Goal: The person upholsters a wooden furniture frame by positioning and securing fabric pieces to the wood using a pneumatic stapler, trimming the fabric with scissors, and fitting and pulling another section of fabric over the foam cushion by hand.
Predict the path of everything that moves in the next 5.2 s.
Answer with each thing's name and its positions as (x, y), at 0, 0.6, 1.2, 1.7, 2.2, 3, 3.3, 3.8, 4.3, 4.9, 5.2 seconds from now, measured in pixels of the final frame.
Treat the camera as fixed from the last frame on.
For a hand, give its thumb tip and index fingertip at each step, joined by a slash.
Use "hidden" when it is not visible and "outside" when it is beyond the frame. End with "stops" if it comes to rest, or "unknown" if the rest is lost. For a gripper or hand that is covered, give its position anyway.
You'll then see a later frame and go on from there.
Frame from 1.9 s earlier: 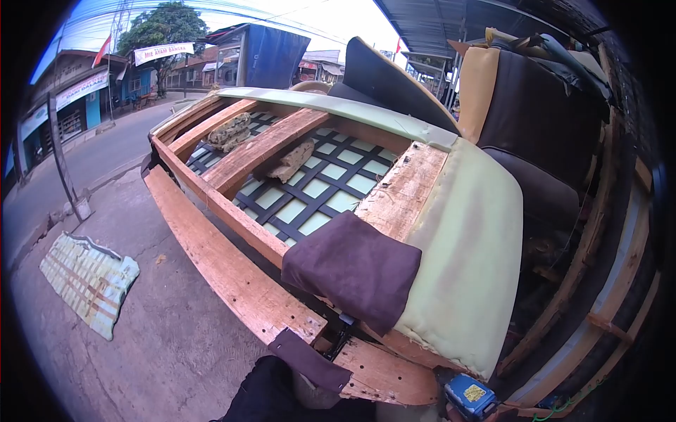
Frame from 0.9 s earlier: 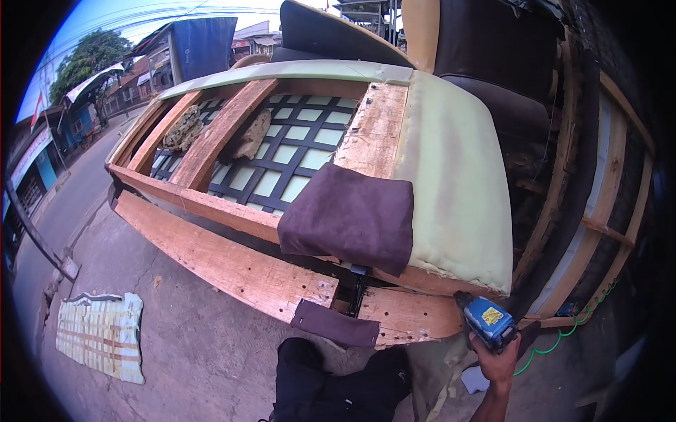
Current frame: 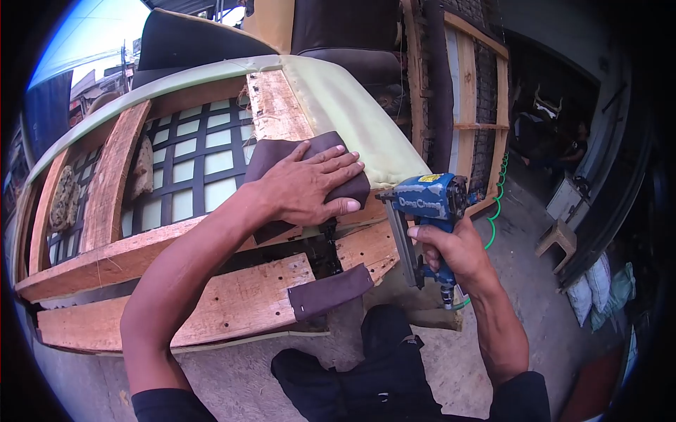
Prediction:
blue pneumatic stapler: (428, 211) (409, 191) (398, 187) (377, 184) (342, 185) (305, 188) (349, 201) (358, 235) (345, 270) (293, 279) (291, 276)
short dark purple fabric piece: (306, 181) (315, 186) (314, 188) (312, 189) (302, 195) (291, 194) (297, 184) stops
left hand: (352, 201)/(357, 163) (334, 182)/(354, 162) unknown
right hand: (414, 228)/(415, 229) (394, 208)/(399, 213) (381, 208)/(392, 216) (356, 208)/(370, 216) (320, 211)/(339, 215) (291, 219)/(312, 223) (322, 237)/(339, 218) (355, 252)/(361, 216) (356, 270)/(346, 239) (315, 278)/(296, 255) (313, 275)/(298, 256)

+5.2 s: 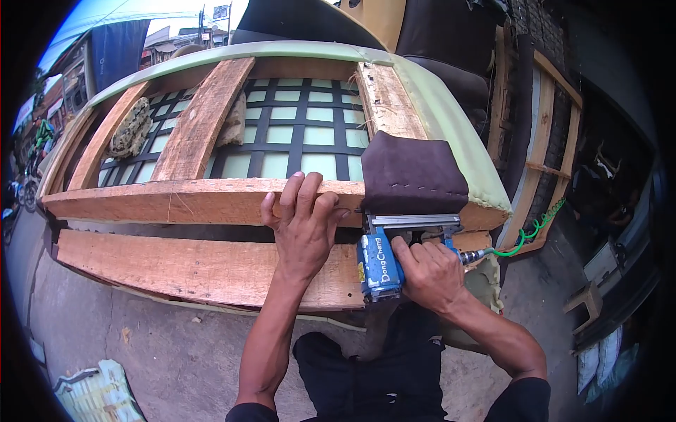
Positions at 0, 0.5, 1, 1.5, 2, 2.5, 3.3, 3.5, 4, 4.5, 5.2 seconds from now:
blue pneumatic stapler: (384, 260) (416, 255) (424, 179) (398, 171) (558, 304) (466, 331) hidden hidden hidden hidden (508, 293)
short dark purple fabric piece: (412, 175) (412, 175) (387, 170) (383, 168) (412, 176) (428, 177) stops
left hand: (343, 212)/(332, 199) (345, 175)/(325, 179) (380, 171)/(365, 172) (368, 166)/(358, 164) (369, 149)/(350, 155) (365, 157)/(346, 149) (351, 107)/(330, 139) (329, 107)/(313, 141) (348, 107)/(332, 145) (356, 116)/(343, 150) (436, 138)/(421, 126)
right hand: (404, 264)/(399, 243) (422, 269)/(420, 239) (422, 210)/(426, 215) (412, 201)/(423, 211) (549, 306)/(561, 289) (444, 343)/(441, 340) (484, 305)/(485, 302) (483, 300)/(485, 299) (486, 294)/(490, 294) (514, 285)/(508, 285) (408, 366)/(401, 367)

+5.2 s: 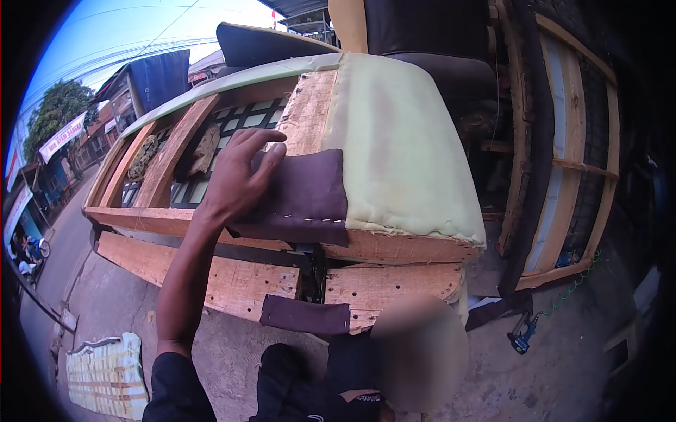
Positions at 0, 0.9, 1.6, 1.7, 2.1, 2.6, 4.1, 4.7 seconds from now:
orange-handled scissors: hidden (435, 255) (384, 221) (386, 221) (341, 217) (278, 228) outside outside
short dark purple fabric piece: (298, 197) (273, 225) (266, 225) (260, 226) (253, 230) (226, 235) (285, 226) (285, 226)
long dark purple fabric piece: (496, 309) (496, 309) (496, 309) (496, 309) (496, 309) (496, 309) (496, 309) (387, 395)
left hand: (281, 150)/(279, 139) (306, 184)/(303, 173) (301, 183)/(300, 174) (299, 180)/(297, 171) (294, 172)/(290, 162) (289, 153)/(282, 146) (339, 299)/(337, 296) outside/(385, 375)
right hand: (375, 399)/(368, 399) (446, 280)/(468, 228) (399, 242)/(402, 205) (398, 242)/(404, 207) (354, 242)/(369, 204) (292, 232)/(301, 200) (474, 326)/(478, 325) (373, 415)/(380, 388)

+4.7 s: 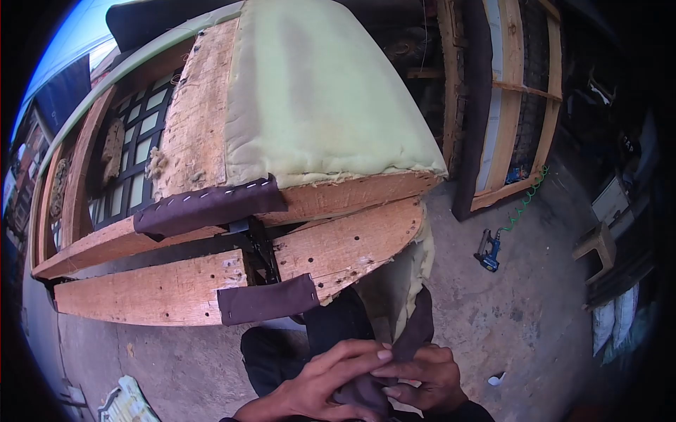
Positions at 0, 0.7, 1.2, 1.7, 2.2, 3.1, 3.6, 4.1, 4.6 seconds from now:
long dark purple fabric piece: (389, 364) (336, 406) (364, 337) (447, 370) (458, 349) (351, 278) (351, 285) (384, 250) (366, 225)
left hand: (375, 413)/(383, 351) outside/(304, 414) (273, 354)/(293, 331) (380, 378)/(386, 356) (349, 340)/(349, 315) (306, 316)/(305, 307) (294, 314)/(315, 286) (291, 239)/(270, 244) (258, 212)/(239, 210)
right hand: (385, 394)/(382, 366) (361, 380)/(332, 348) (403, 329)/(404, 318) (483, 370)/(475, 356) (495, 358)/(490, 346) (406, 299)/(395, 284) (405, 325)/(397, 269) (433, 221)/(438, 203) (403, 174)/(426, 167)

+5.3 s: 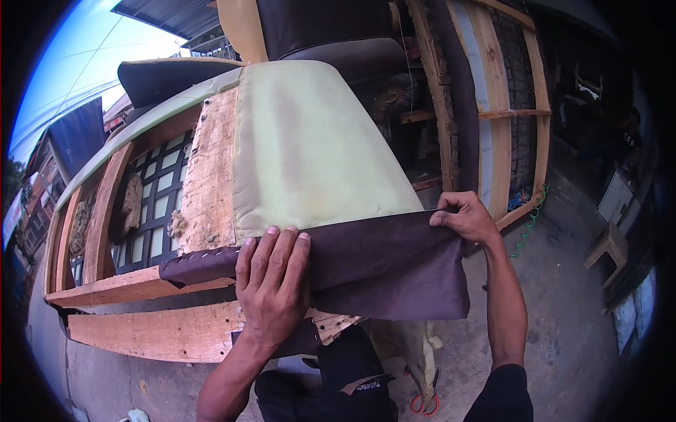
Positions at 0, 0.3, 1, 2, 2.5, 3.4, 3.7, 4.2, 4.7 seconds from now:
long dark purple fabric piece: (382, 266) (397, 252) (381, 253) (376, 251) (330, 267) (302, 298) (304, 294) (309, 291) (307, 287)
left hand: (297, 262)/(303, 237) (300, 263)/(300, 236) (310, 258)/(301, 233) (316, 262)/(305, 234) (326, 277)/(307, 251) (293, 306)/(272, 297) (304, 313)/(279, 305) (296, 302)/(282, 297) (282, 300)/(281, 301)
right hand: (427, 220)/(439, 220) (441, 196)/(451, 206) (423, 189)/(435, 200) (451, 246)/(452, 248) (338, 254)/(314, 228) (272, 272)/(241, 262) (260, 268)/(237, 252) (259, 266)/(245, 254) (236, 258)/(236, 243)

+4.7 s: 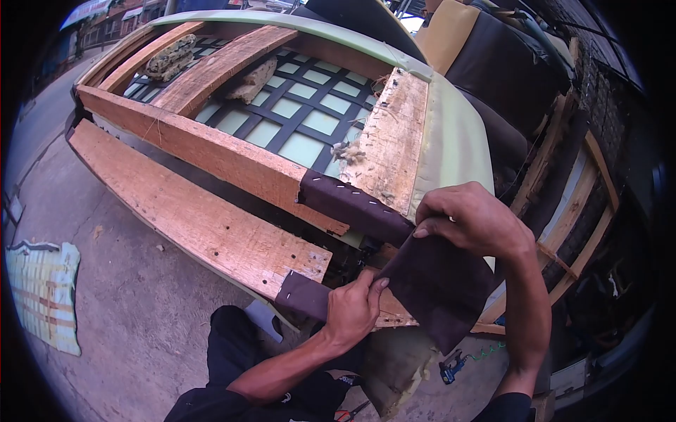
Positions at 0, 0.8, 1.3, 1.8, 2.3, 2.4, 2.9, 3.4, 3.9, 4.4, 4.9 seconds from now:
blue pneumatic stapler: (452, 368) (452, 368) (452, 368) (452, 368) (452, 368) (452, 368) (452, 368) (454, 367) (456, 365) (437, 365) hidden
long dark purple fabric piece: (438, 287) (435, 281) (435, 279) (433, 280) (439, 276) (440, 277) (443, 280) (452, 281) (372, 280) (402, 283) (442, 275)
left hand: (382, 278)/(377, 278) (373, 277)/(363, 281) (379, 276)/(368, 278) (376, 279)/(372, 275) (391, 240)/(388, 223) (399, 236)/(400, 218) (401, 239)/(400, 228) (389, 234)/(406, 220) (355, 200)/(350, 167) (382, 224)/(367, 195) (392, 235)/(386, 209)
right hand: (421, 234)/(425, 223) (417, 228)/(414, 217) (415, 216)/(416, 206) (410, 212)/(418, 206) (409, 214)/(412, 205) (409, 221)/(412, 210) (406, 225)/(412, 210) (517, 270)/(514, 264) (440, 380)/(452, 373) (433, 376)/(430, 368) (405, 377)/(408, 373)

